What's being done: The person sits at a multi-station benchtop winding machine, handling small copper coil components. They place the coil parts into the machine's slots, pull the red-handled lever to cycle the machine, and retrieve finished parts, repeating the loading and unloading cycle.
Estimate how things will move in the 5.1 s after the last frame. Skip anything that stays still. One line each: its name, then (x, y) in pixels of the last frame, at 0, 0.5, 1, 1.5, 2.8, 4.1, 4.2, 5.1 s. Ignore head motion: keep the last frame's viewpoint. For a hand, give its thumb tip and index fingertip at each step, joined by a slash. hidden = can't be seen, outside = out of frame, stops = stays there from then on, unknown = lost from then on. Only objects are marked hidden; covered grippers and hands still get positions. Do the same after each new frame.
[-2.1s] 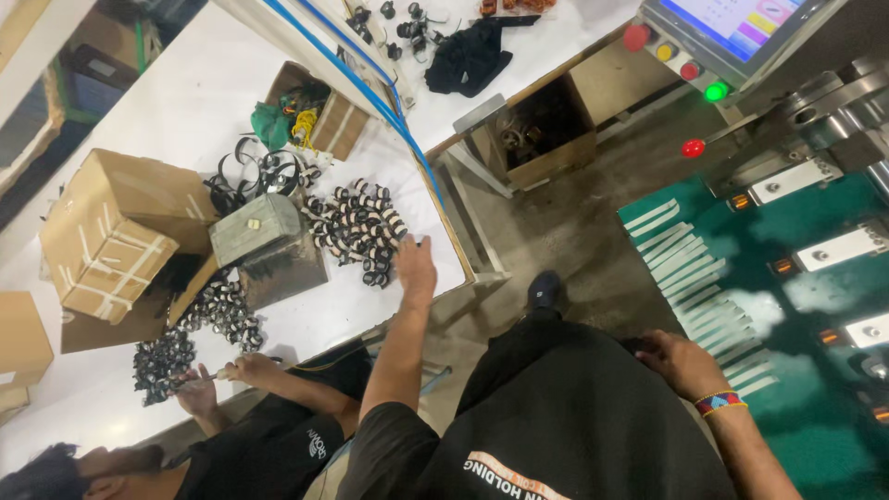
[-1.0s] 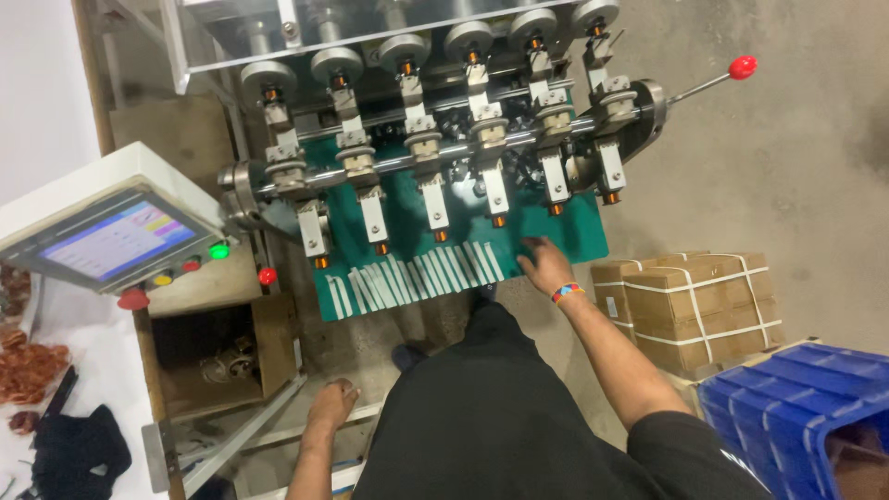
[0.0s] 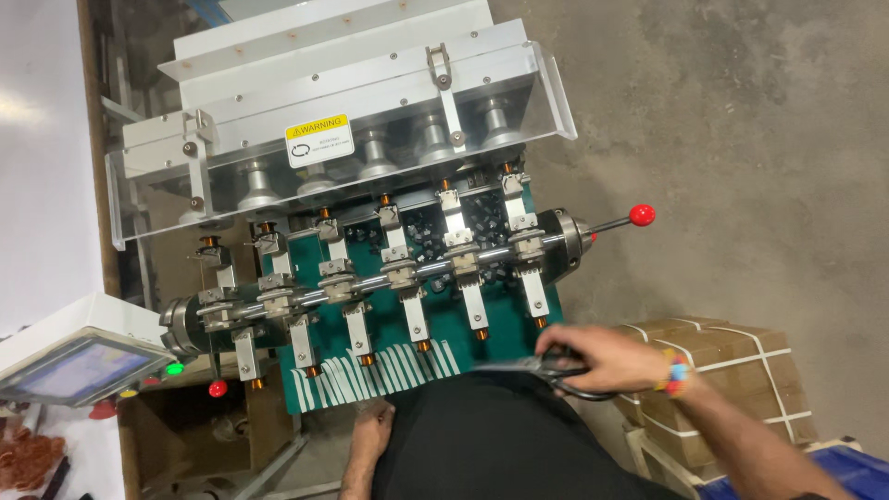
black-handled scissors: (545, 368) (571, 220) (497, 234) (378, 254) (336, 410) hidden hidden hidden
left hand: (393, 401)/(393, 401) (380, 416)/(379, 426) (348, 403)/(347, 412) (320, 430)/(319, 453) (222, 310)/(224, 306) (298, 228)/(297, 233) (322, 230)/(312, 237) (330, 230)/(326, 237)
right hand: (565, 388)/(549, 356) (582, 231)/(578, 199) (506, 247)/(500, 207) (393, 270)/(390, 234) (349, 419)/(347, 394) (467, 347)/(461, 324) (468, 356)/(463, 343) (520, 366)/(518, 358)

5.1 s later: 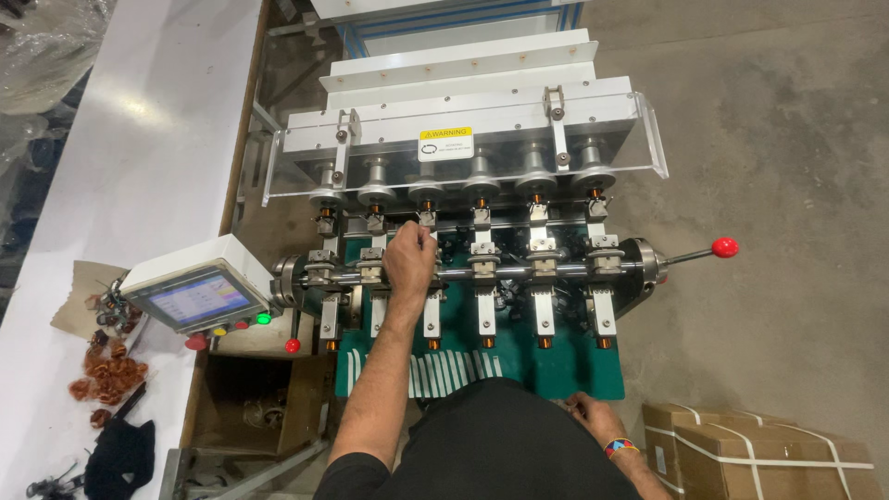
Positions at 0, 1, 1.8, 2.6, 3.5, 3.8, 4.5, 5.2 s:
copper coil on black bobbin: (606, 342) (606, 342) (601, 345) (471, 395) (428, 385) (456, 377) (446, 395) (414, 399)
white tape strip: (497, 367) (497, 367) (497, 367) (497, 367) (497, 367) (497, 367) (496, 378) (440, 423)
left hand: (425, 231)/(420, 236) (497, 248)/(494, 244) (564, 362)/(558, 373) (467, 413)/(480, 386) (430, 397)/(442, 375) (458, 385)/(461, 364) (446, 408)/(445, 387) (422, 410)/(428, 387)
right hand: (565, 403)/(564, 395) (567, 400)/(568, 397) (610, 340)/(578, 343) (490, 378)/(496, 406) (431, 416)/(435, 418) (455, 414)/(458, 415) (484, 362)/(484, 358) (439, 418)/(445, 404)

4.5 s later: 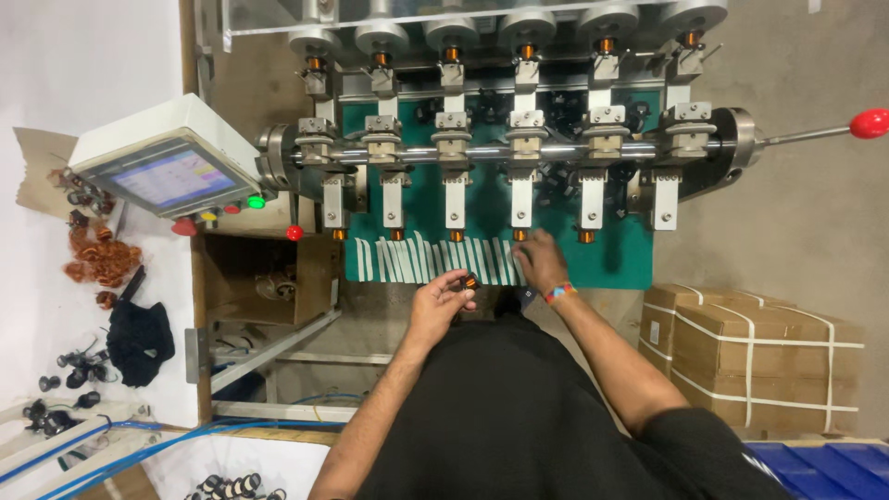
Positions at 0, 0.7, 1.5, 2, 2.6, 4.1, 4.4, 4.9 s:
copper coil on black bobbin: (469, 282) (451, 287) (450, 280) (488, 271) hidden hidden hidden hidden
copper coil on black bobbin: (586, 236) (586, 236) (586, 236) (586, 236) (586, 236) (444, 284) (478, 268) (493, 262)
white tape strip: (521, 264) (462, 309) (452, 282) (484, 274) hidden hidden hidden hidden
left hand: (468, 294)/(466, 272) (446, 299)/(453, 276) (436, 297)/(442, 266) (495, 285)/(489, 256) (498, 307)/(490, 290) (429, 295)/(447, 274) (472, 285)/(483, 262) (491, 270)/(489, 249)
right hand: (511, 248)/(511, 244) (463, 306)/(469, 292) (457, 284)/(460, 274) (500, 286)/(500, 272) (592, 227)/(590, 224) (462, 284)/(459, 287) (488, 305)/(487, 306) (497, 301)/(497, 302)

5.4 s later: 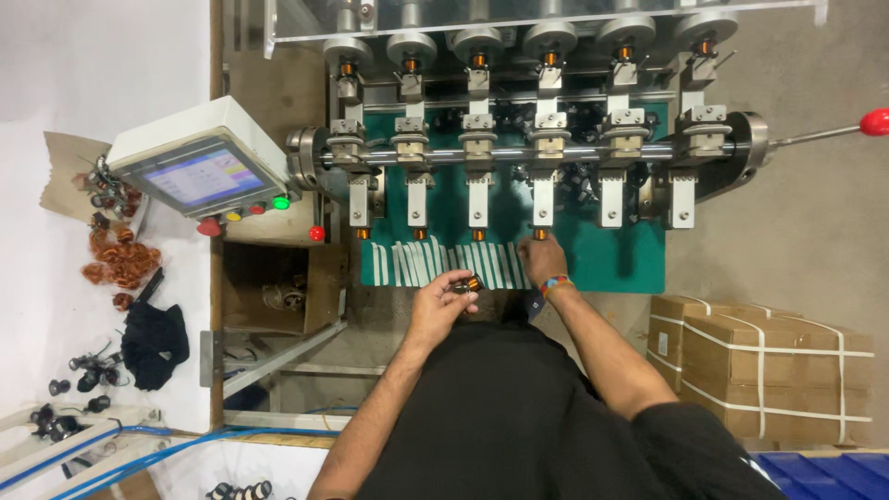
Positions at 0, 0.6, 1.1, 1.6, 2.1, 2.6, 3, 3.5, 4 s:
copper coil on black bobbin: (471, 283) (472, 285) (460, 293) (490, 281) (590, 261) hidden hidden hidden hidden
copper coil on black bobbin: (540, 233) (540, 233) (540, 233) (540, 233) (540, 233) (538, 242) (471, 304) (443, 287) (473, 291)
white tape strip: (525, 264) (475, 316) (455, 294) (494, 286) hidden hidden hidden hidden hidden
left hand: (472, 297)/(470, 274) (460, 297)/(473, 273) (440, 290)/(459, 283) (488, 299)/(489, 258) (520, 299)/(513, 280) (503, 290)/(503, 274) (462, 316)/(480, 290) (441, 298)/(451, 273) (471, 300)/(479, 280)
right hand: (517, 247)/(515, 246) (475, 287)/(482, 274) (467, 296)/(469, 288) (500, 277)/(503, 272) (595, 258)/(587, 250) (540, 232)/(523, 241) (495, 284)/(482, 309) (467, 275)/(444, 271) (494, 280)/(492, 282)

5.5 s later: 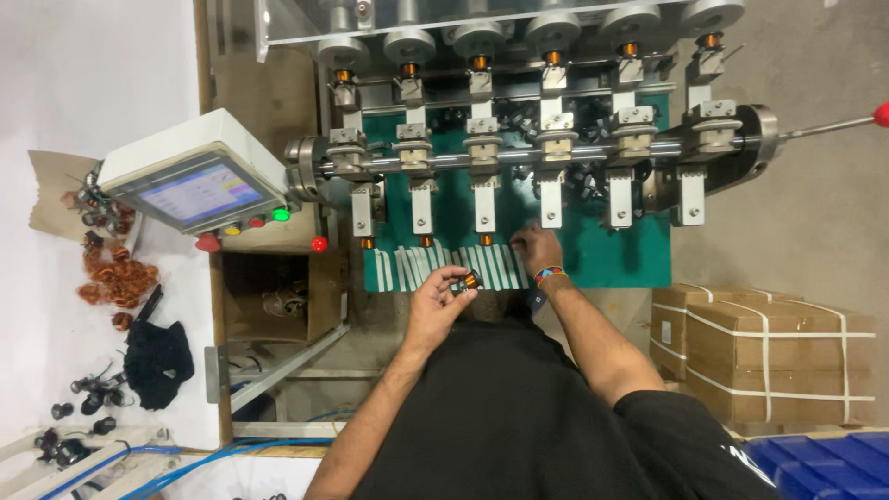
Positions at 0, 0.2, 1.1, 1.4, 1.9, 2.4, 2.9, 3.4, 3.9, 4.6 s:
copper coil on black bobbin: (469, 282) (448, 284) (463, 287) (503, 271) (525, 275) (485, 288) (467, 292) (572, 278) (609, 238) (609, 238)
copper coil on black bobbin: (486, 239) (486, 239) (486, 239) (486, 239) (486, 239) (486, 239) (486, 239) (486, 239) (486, 239) (473, 302)
white tape strip: (521, 268) (521, 268) (518, 266) (508, 295) (527, 299) (490, 285) (468, 289) (572, 275) hidden hidden
left hand: (471, 293)/(464, 271) (455, 295)/(449, 273) (467, 297)/(461, 277) (502, 283)/(496, 263) (520, 292)/(531, 267) (471, 293)/(484, 279) (463, 295)/(466, 248) (482, 273)/(479, 264) (448, 241)/(445, 236) (467, 316)/(475, 289)
right hand: (510, 238)/(507, 230) (509, 259)/(510, 256) (506, 247)/(506, 245) (515, 287)/(515, 278) (532, 281)/(532, 258) (503, 290)/(502, 286) (468, 306)/(474, 281) (560, 281)/(566, 264) (525, 276)/(523, 264) (487, 284)/(485, 308)

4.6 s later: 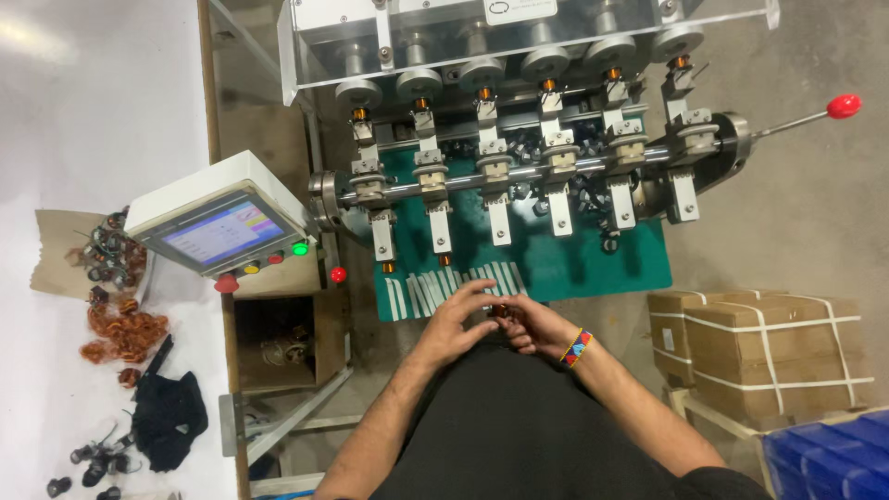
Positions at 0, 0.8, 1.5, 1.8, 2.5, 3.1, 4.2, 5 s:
copper coil on black bobbin: (500, 311) (496, 283) (472, 304) (465, 305) (484, 299) (481, 297) (586, 240) (586, 240)
copper coil on black bobbin: (444, 260) (444, 260) (444, 260) (444, 260) (444, 260) (444, 260) (444, 260) (471, 309)
white tape strip: (517, 278) (517, 278) (517, 278) (512, 282) (499, 319) (488, 297) hidden hidden
left hand: (494, 326)/(500, 299) (496, 295)/(497, 269) (473, 315)/(462, 298) (471, 316)/(459, 298) (489, 307)/(495, 287) (484, 308)/(481, 278) (421, 258)/(417, 252) (467, 324)/(475, 298)
right hand: (505, 297)/(506, 321) (506, 305)/(506, 306) (521, 268)/(519, 247) (503, 276)/(508, 273) (501, 333)/(502, 336) (511, 289)/(512, 282) (550, 263)/(551, 251) (484, 288)/(489, 321)

